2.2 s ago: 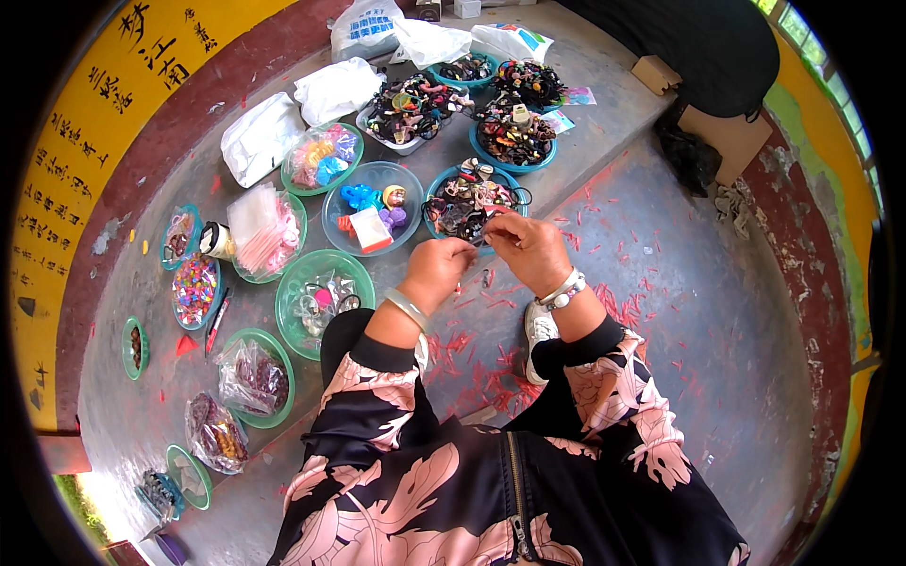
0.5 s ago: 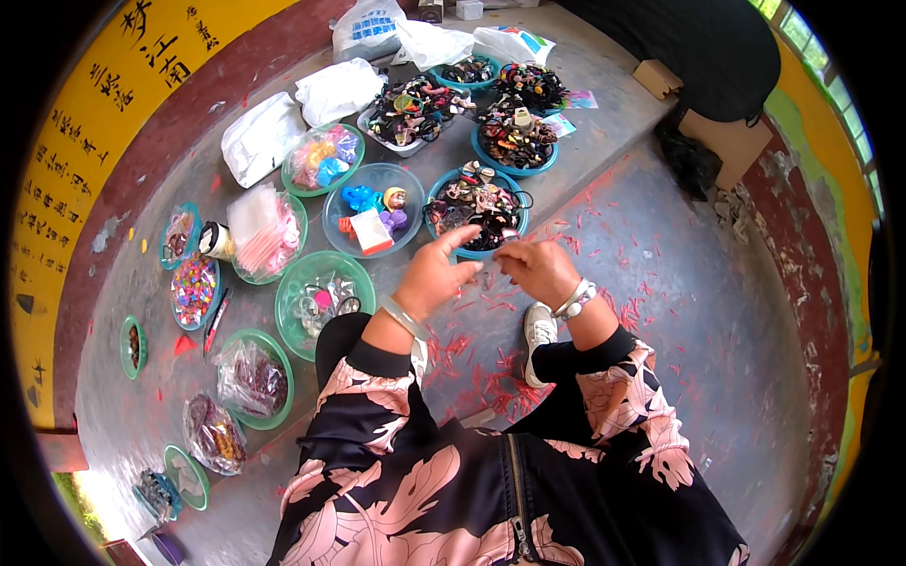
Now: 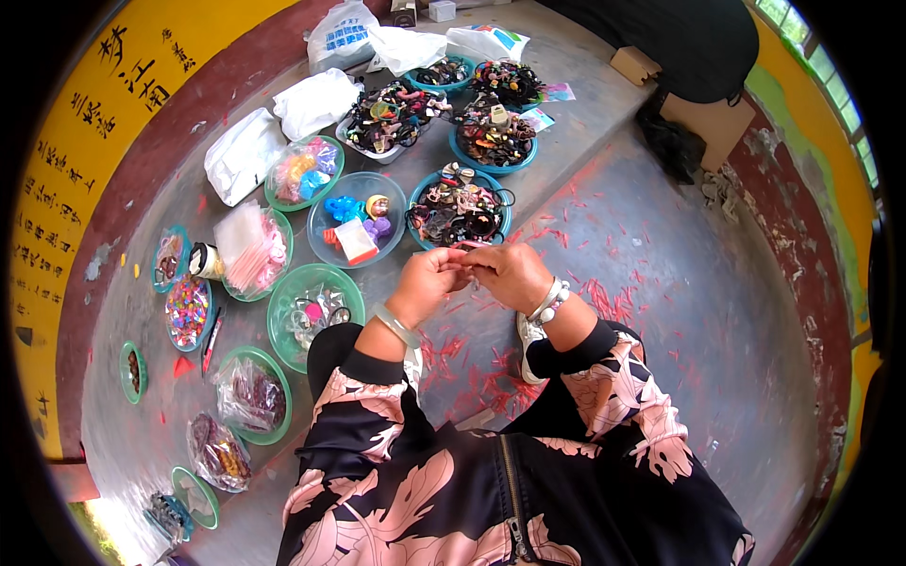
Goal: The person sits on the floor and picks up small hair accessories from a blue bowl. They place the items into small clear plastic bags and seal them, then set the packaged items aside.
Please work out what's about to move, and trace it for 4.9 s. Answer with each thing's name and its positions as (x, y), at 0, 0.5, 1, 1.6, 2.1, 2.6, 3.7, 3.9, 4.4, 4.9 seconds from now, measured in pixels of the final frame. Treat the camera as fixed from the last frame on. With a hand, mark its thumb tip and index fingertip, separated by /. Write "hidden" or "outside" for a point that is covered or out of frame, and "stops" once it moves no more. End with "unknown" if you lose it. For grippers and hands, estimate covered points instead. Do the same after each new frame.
small clear self-seal plastic bag: (462, 262) (446, 254) (431, 250) (428, 249) (437, 244) (439, 242) (430, 235) (432, 238) (439, 246) (453, 253)
black beaded hair tie: hidden hidden hidden hidden hidden (483, 206) (493, 244) (494, 249) (495, 246) (483, 253)
thin red adhesive backing strip: (460, 249) (438, 246) (427, 244) (431, 242) (437, 237) (440, 237) (428, 232) (431, 234) (439, 241) (447, 244)
left hand: (464, 271)/(471, 257) (440, 248)/(450, 246) (437, 247)/(442, 246) (422, 244)/(435, 245) (427, 240)/(438, 238) (429, 241)/(441, 241) (424, 237)/(435, 236) (425, 238)/(435, 238) (431, 241)/(445, 247) (447, 247)/(457, 250)
right hand: (475, 268)/(469, 262) (467, 266)/(453, 235) (457, 278)/(441, 224) (448, 282)/(426, 238) (507, 198)/(507, 197) (482, 191)/(483, 191) (499, 229)/(493, 213) (490, 229)/(483, 223) (487, 239)/(480, 232) (480, 256)/(466, 231)

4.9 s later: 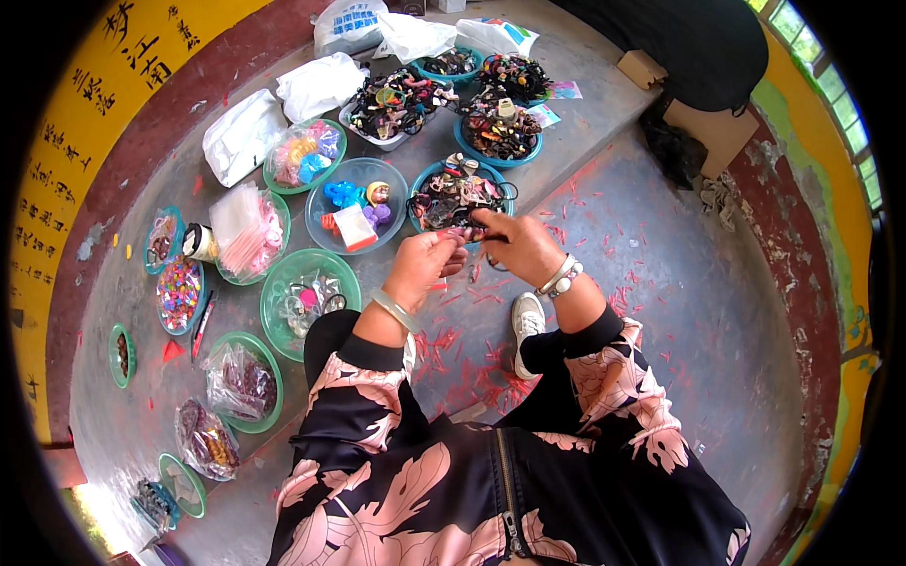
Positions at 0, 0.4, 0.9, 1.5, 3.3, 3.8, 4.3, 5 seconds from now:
small clear self-seal plastic bag: (459, 243) (464, 250) (466, 258) (467, 263) stops
black beaded hair tie: (490, 245) (483, 245) (479, 251) (481, 252) (477, 252) (475, 258) (476, 261) (474, 269)
left hand: (453, 237)/(463, 240) (458, 241)/(468, 240) (466, 244)/(474, 246) (468, 247)/(480, 249) (464, 238)/(483, 239) stops
right hand: (487, 248)/(473, 221) (487, 246)/(478, 232) (487, 249)/(484, 243) (489, 249)/(479, 241) (488, 245)/(483, 236) (492, 259)/(479, 240) (487, 271)/(477, 254) (487, 254)/(480, 247)

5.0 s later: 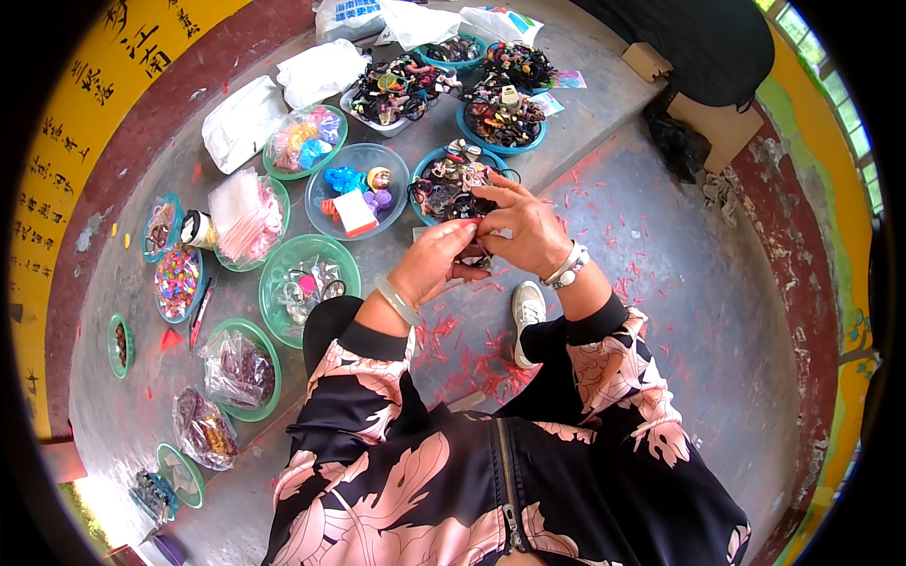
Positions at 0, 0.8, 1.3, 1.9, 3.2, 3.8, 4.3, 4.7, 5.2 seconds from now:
small clear self-seal plastic bag: (474, 249) (470, 237) (471, 225) (472, 224) (474, 229) (483, 229) stops
black beaded hair tie: (476, 255) (471, 245) (474, 234) (474, 233) (477, 237) (485, 236) stops
thin red adhesive backing strip: (469, 222) (464, 205) (470, 198) (469, 196) (468, 203) (477, 201) stops
left hand: (468, 223)/(486, 225) (447, 206)/(473, 203) (456, 212)/(468, 210) (454, 211)/(465, 207) (460, 216)/(464, 208) (466, 214)/(474, 204) stops
right hand: (490, 240)/(482, 232) (479, 225)/(477, 218) (488, 211)/(485, 209) (486, 207)/(483, 207) (485, 211)/(482, 208) (493, 211)/(490, 209) (501, 208)/(494, 206) (495, 206)/(492, 202) (504, 194)/(499, 196)

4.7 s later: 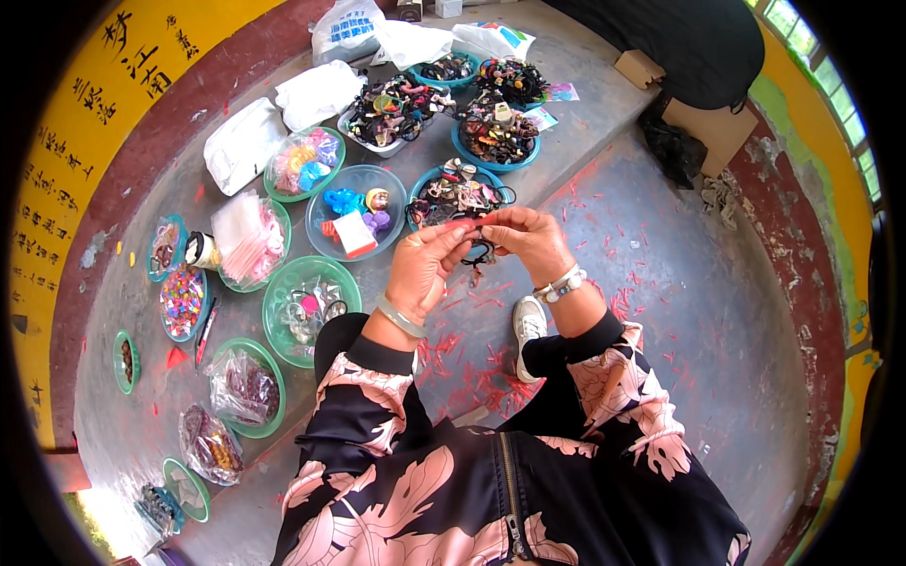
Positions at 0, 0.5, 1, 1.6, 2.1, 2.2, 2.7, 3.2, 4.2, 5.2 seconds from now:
small clear self-seal plastic bag: (478, 248) (480, 247) (480, 244) (473, 241) (470, 238) (469, 238) (467, 248) (468, 253) (467, 265) (466, 267)
black beaded hair tie: (478, 255) (481, 257) (481, 256) (475, 251) (471, 249) (471, 249) (468, 260) (470, 267) (467, 274) (467, 275)
left hand: (455, 232)/(465, 226) (456, 228)/(469, 220) (452, 227)/(464, 221) (442, 223)/(457, 219) (442, 223)/(455, 218) (444, 226)/(457, 219) (455, 233)/(467, 223) (465, 245)/(475, 233) (470, 262)/(474, 266) (471, 263)/(474, 265)
right hand: (488, 225)/(485, 222) (496, 213)/(492, 215) (493, 217)/(488, 214) (483, 231)/(481, 227) (486, 228)/(482, 226) (488, 227)/(484, 229) (480, 230)/(477, 225) (477, 242)/(475, 234) (475, 265)/(476, 259) (475, 262)/(477, 258)

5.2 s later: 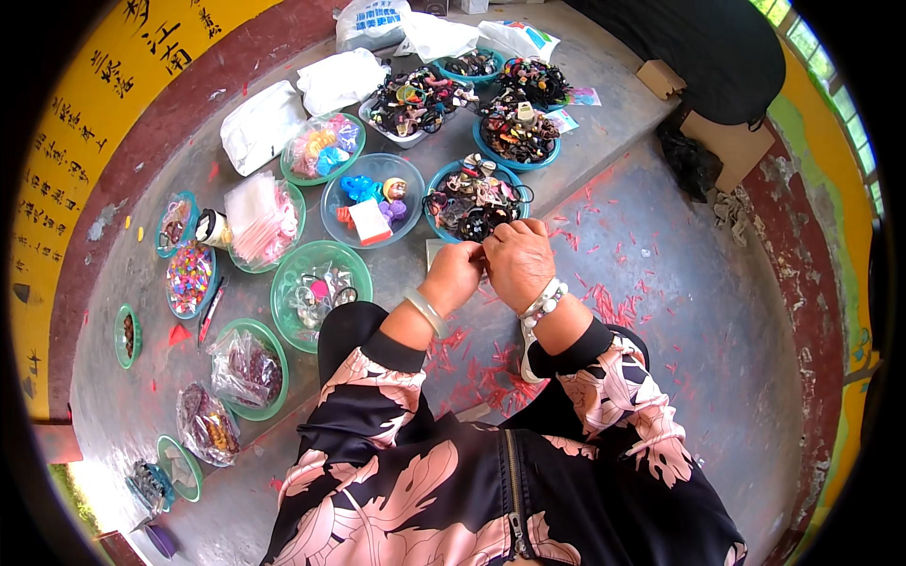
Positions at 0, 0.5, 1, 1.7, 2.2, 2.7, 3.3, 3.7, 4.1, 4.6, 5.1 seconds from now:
thin red adhesive backing strip: hidden hidden (487, 236) (485, 234) hidden hidden (508, 226) (558, 217) (584, 232) (607, 231) hidden
left hand: (488, 258)/(489, 260) (484, 257)/(489, 260) (485, 242)/(495, 238) (484, 240)/(489, 241) (484, 250)/(493, 244) (484, 243)/(492, 237) (475, 232)/(488, 232) (464, 226)/(477, 226) (464, 227)/(477, 227) unknown
right hand: (492, 258)/(494, 254) (492, 257)/(494, 251) (499, 241)/(494, 236) (499, 241)/(495, 235) (494, 245)/(497, 241) (498, 235)/(500, 238) (521, 216)/(519, 213) (567, 199)/(564, 198) (591, 223)/(587, 223) (612, 225)/(615, 219) (630, 242)/(638, 222)

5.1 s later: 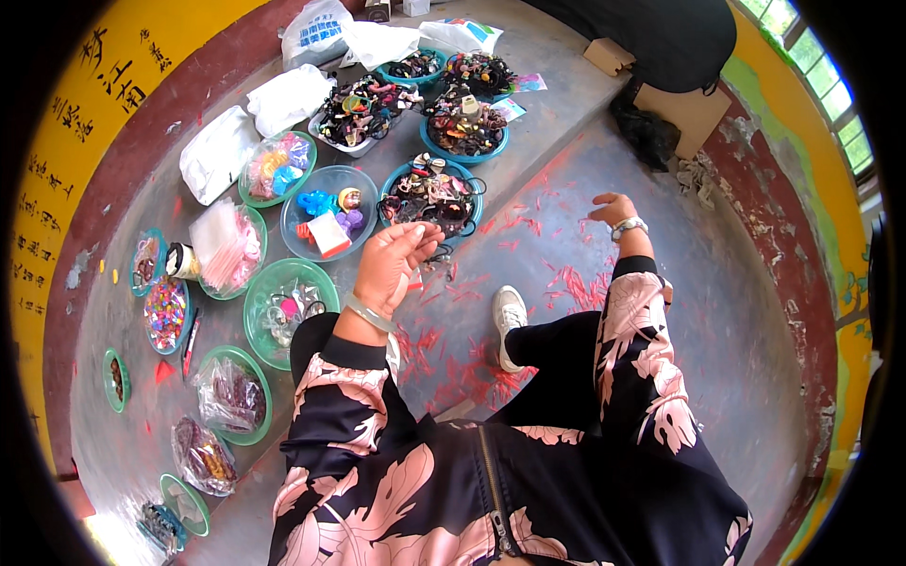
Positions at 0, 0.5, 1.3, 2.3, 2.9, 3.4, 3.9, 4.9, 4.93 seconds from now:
small clear self-seal plastic bag: (436, 248) (437, 250) (441, 252) (440, 254) (450, 245) (451, 243) (456, 248) stops
black beaded hair tie: (439, 253) (438, 256) (443, 259) (442, 261) (449, 255) (452, 251) (458, 257) stops
left hand: (417, 230)/(429, 228) (419, 233)/(430, 231) (424, 233)/(437, 231) (424, 236)/(436, 234) (422, 227)/(436, 225) (428, 228)/(439, 222) (436, 236)/(445, 232) (424, 231)/(438, 228) (421, 229)/(438, 228)
right hand: (588, 219)/(594, 198) (598, 207)/(605, 191) (594, 177)/(590, 186) (602, 200)/(616, 199) (466, 234)/(464, 224) (465, 230)/(463, 228) (467, 230)/(464, 228) (474, 228)/(461, 227) (474, 229)/(461, 227)

